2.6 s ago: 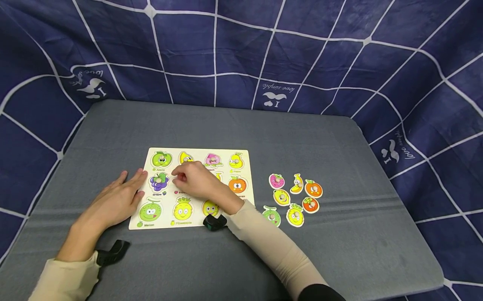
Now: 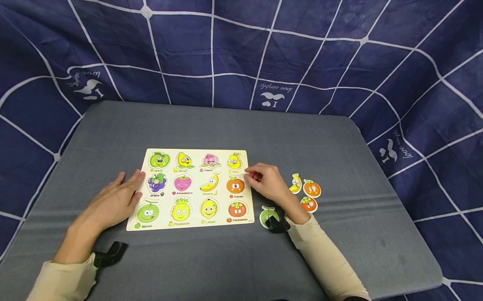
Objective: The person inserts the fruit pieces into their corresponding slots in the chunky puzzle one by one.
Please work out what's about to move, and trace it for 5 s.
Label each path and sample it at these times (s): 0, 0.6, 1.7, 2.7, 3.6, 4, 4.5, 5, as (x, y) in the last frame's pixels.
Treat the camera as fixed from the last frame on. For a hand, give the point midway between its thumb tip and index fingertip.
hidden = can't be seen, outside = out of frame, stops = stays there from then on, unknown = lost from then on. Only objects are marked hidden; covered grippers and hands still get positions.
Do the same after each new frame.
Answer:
pink strawberry puzzle piece: (275, 181) (275, 181) (275, 181) (273, 180) (257, 175) (252, 175) (244, 176) (233, 178)
right hand: (242, 176) (259, 174) (274, 181) (272, 181) (257, 176) (251, 176) (243, 177) (232, 178)

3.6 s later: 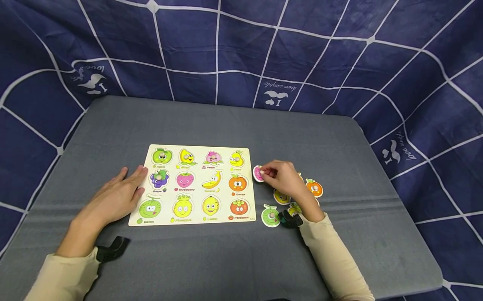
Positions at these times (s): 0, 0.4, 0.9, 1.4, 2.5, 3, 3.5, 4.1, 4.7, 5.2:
pink strawberry puzzle piece: (260, 174) (255, 174) (247, 174) (236, 176) (210, 177) (202, 178) (194, 178) (185, 179) stops
right hand: (259, 175) (254, 175) (246, 175) (234, 176) (207, 178) (198, 178) (191, 178) (182, 179) stops

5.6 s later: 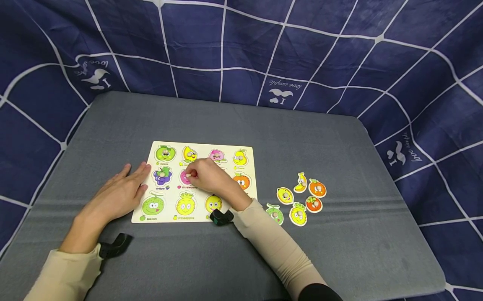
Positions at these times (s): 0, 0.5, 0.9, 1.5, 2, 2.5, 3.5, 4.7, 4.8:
right hand: (182, 177) (185, 176) (194, 173) (208, 172) (225, 173) (238, 175) (264, 174) (291, 178) (293, 178)

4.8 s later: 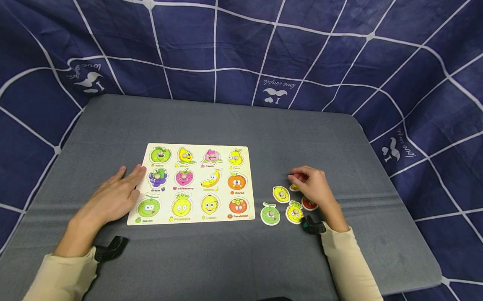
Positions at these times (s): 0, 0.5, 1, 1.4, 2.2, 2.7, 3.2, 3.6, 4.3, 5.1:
yellow banana puzzle piece: (294, 187) (294, 187) (294, 187) (297, 182) (294, 181) (285, 177) (275, 175) (269, 174) (257, 173) (245, 173)
right hand: (289, 177) (298, 180) (299, 184) (298, 185) (296, 183) (287, 179) (277, 177) (271, 176) (259, 175) (247, 175)

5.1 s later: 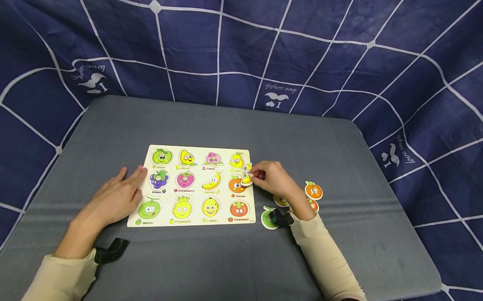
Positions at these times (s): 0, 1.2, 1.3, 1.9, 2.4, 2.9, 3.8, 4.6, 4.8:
yellow banana puzzle piece: (248, 176) (229, 179) (226, 179) (217, 181) (213, 182) stops
right hand: (248, 178) (228, 180) (225, 181) (217, 182) (213, 184) stops

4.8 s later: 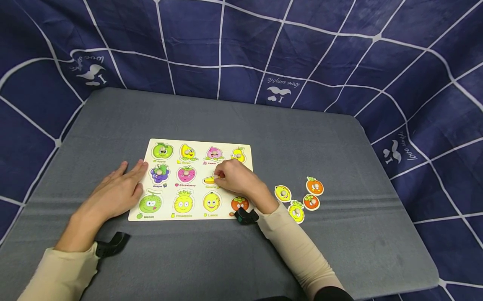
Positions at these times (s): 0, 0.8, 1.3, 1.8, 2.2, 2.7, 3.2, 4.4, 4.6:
right hand: (213, 181) (225, 174) (238, 173) (254, 172) (267, 174) (278, 175) (288, 176) (311, 183) (314, 185)

